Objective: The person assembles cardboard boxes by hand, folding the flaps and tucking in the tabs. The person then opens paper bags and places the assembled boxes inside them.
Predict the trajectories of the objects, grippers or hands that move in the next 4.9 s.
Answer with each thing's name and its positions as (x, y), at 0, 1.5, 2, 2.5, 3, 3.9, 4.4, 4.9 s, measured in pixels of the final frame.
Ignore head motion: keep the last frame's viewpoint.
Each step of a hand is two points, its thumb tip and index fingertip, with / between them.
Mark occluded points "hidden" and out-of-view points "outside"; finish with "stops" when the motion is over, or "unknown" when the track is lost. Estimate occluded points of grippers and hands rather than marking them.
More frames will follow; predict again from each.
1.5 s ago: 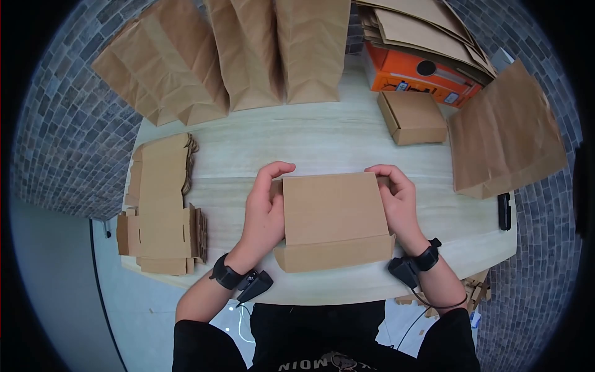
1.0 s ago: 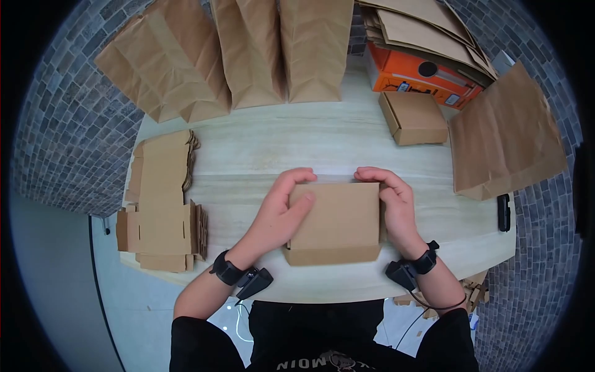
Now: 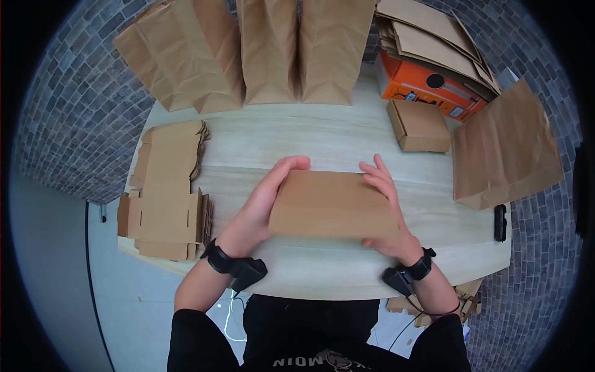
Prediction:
small brown cardboard box: (333, 205) (349, 187) (348, 185) (348, 187) (347, 182) (352, 180) (362, 182) (394, 131)
left hand: (288, 163)/(310, 161) (320, 197)/(301, 142) (314, 191)/(315, 154) (307, 191)/(319, 159) (308, 191)/(323, 174) (313, 200)/(318, 154) (315, 178)/(314, 146) (373, 142)/(367, 125)
right hand: (359, 252)/(364, 174) (393, 187)/(397, 146) (394, 182)/(387, 152) (397, 189)/(380, 160) (392, 193)/(384, 172) (382, 201)/(381, 162) (380, 217)/(402, 157) (432, 171)/(457, 139)

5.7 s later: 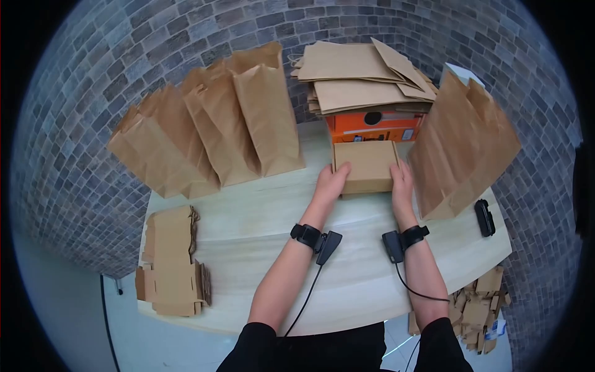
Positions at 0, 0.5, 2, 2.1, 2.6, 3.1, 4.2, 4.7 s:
small brown cardboard box: (365, 164) (326, 181) (317, 216) (318, 215) (309, 215) (304, 217) (257, 209) hidden
small brown cardboard box: (366, 188) (333, 214) (310, 191) (311, 190) (306, 191) (300, 193) (238, 198) hidden
brown paper bag: (349, 61) (349, 61) (349, 61) (349, 61) hidden hidden (454, 126) (339, 227)
left hand: (348, 164)/(337, 161) (303, 198)/(298, 181) (297, 236)/(275, 196) (297, 236)/(276, 196) (289, 236)/(270, 198) (286, 237)/(269, 198) (247, 236)/(216, 210) (263, 278)/(257, 265)
right hand: (393, 165)/(392, 157) (355, 192)/(354, 168) (366, 169)/(362, 150) (350, 111)/(349, 103) (302, 78)/(305, 74) (288, 77)/(298, 66) (560, 118)/(541, 108) (414, 261)/(410, 255)

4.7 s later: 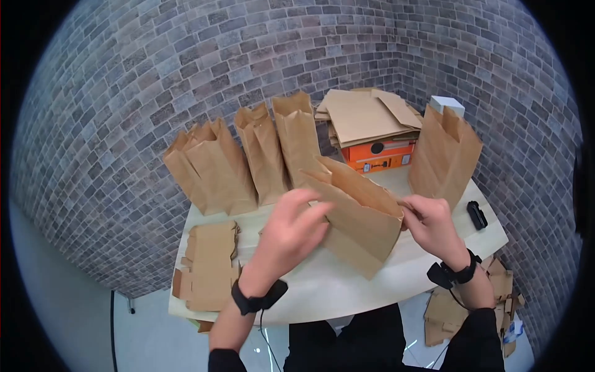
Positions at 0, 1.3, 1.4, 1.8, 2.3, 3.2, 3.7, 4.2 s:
brown paper bag: (358, 214) (389, 181) (389, 177) (423, 173) (429, 194) (405, 209) (423, 240) (423, 245)
left hand: (320, 224)/(323, 203) (344, 163)/(341, 157) (345, 159)/(343, 153) (361, 141)/(339, 131) (358, 152)/(333, 149) (346, 238)/(351, 225) (352, 255)/(355, 254) (357, 245)/(361, 245)
right hand: (403, 210)/(400, 207) (435, 144)/(443, 147) (438, 141)/(446, 142) (462, 133)/(465, 133) (463, 142)/(467, 139) (436, 248)/(436, 243) (462, 273)/(464, 269) (473, 259)/(472, 255)

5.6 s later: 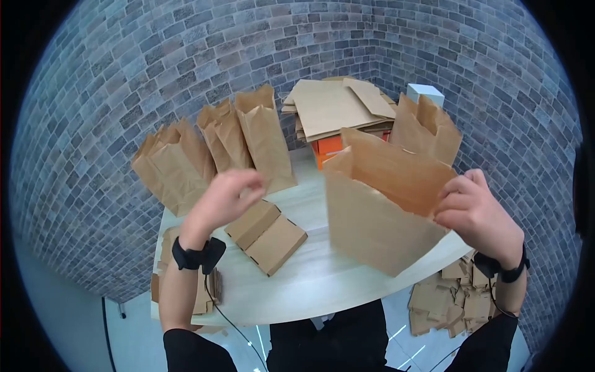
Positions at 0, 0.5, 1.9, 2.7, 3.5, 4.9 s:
small brown cardboard box: (276, 246) (276, 246) (276, 246) (279, 239) (235, 223) hidden
small brown cardboard box: (251, 223) (251, 219) (379, 224) hidden hidden hidden
brown paper bag: (386, 205) (401, 217) (385, 250) (372, 244) (338, 212) (348, 182)
left hand: (259, 197)/(259, 183) (243, 240)/(237, 217) (376, 191)/(369, 167) (274, 262)/(262, 235) (249, 231)/(257, 178) (324, 110)/(327, 106)
right hand: (447, 224)/(444, 220) (444, 233)/(439, 233) (433, 261)/(431, 256) (394, 201)/(389, 196) (349, 277)/(346, 274) (367, 214)/(370, 207)

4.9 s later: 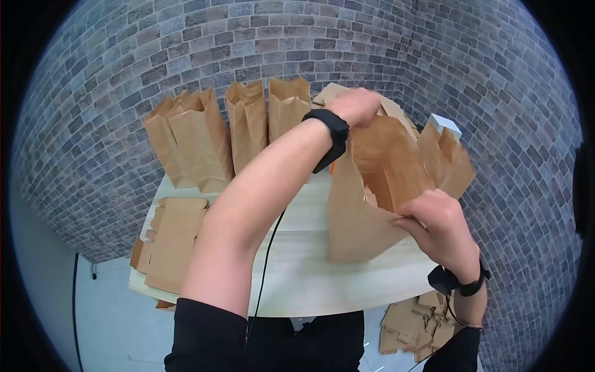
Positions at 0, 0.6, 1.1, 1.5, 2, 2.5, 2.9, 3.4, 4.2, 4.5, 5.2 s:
brown paper bag: (377, 191) (367, 186) (367, 187) (324, 194) (329, 197) (404, 190) (415, 186) (423, 178) stops
die-cut cardboard box blank: (172, 244) (172, 244) (172, 244) (172, 244) (172, 244) (172, 244) (172, 244) (172, 244) (174, 247) (171, 243) (302, 233)
left hand: (362, 118)/(365, 116) (335, 238)/(328, 227) (328, 237)/(323, 239) (291, 254)/(285, 257) (293, 250)/(287, 251) (368, 238)/(366, 239) (382, 230)/(378, 230) (401, 224)/(398, 225) (137, 238)/(132, 239) (137, 240)/(134, 241) (269, 227)/(259, 224)
right hand: (398, 223)/(403, 217) (375, 243)/(386, 220) (363, 246)/(367, 246) (331, 257)/(336, 257) (330, 260)/(335, 260) (394, 247)/(399, 248) (406, 238)/(410, 241) (431, 227)/(438, 220) (340, 213)/(337, 216) (344, 216)/(341, 218) (357, 265)/(326, 245)

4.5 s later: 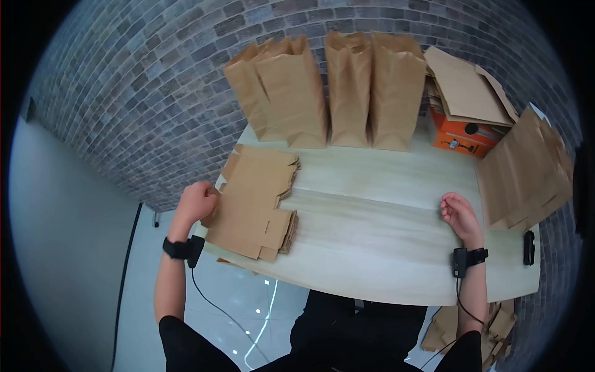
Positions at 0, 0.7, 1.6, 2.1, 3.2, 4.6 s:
die-cut cardboard box blank: (249, 200) (403, 208) (410, 196) (405, 213) (401, 227) (398, 234)
left hand: (208, 196)/(205, 197) (378, 197)/(369, 193) (381, 215)/(385, 186) (378, 199)/(379, 181) (380, 190)/(385, 190) (390, 201)/(388, 198)
right hand: (448, 196)/(445, 198) (459, 258)/(430, 228) (434, 213)/(434, 191) (447, 204)/(441, 184) (441, 203)/(431, 196) (438, 199)/(436, 203)

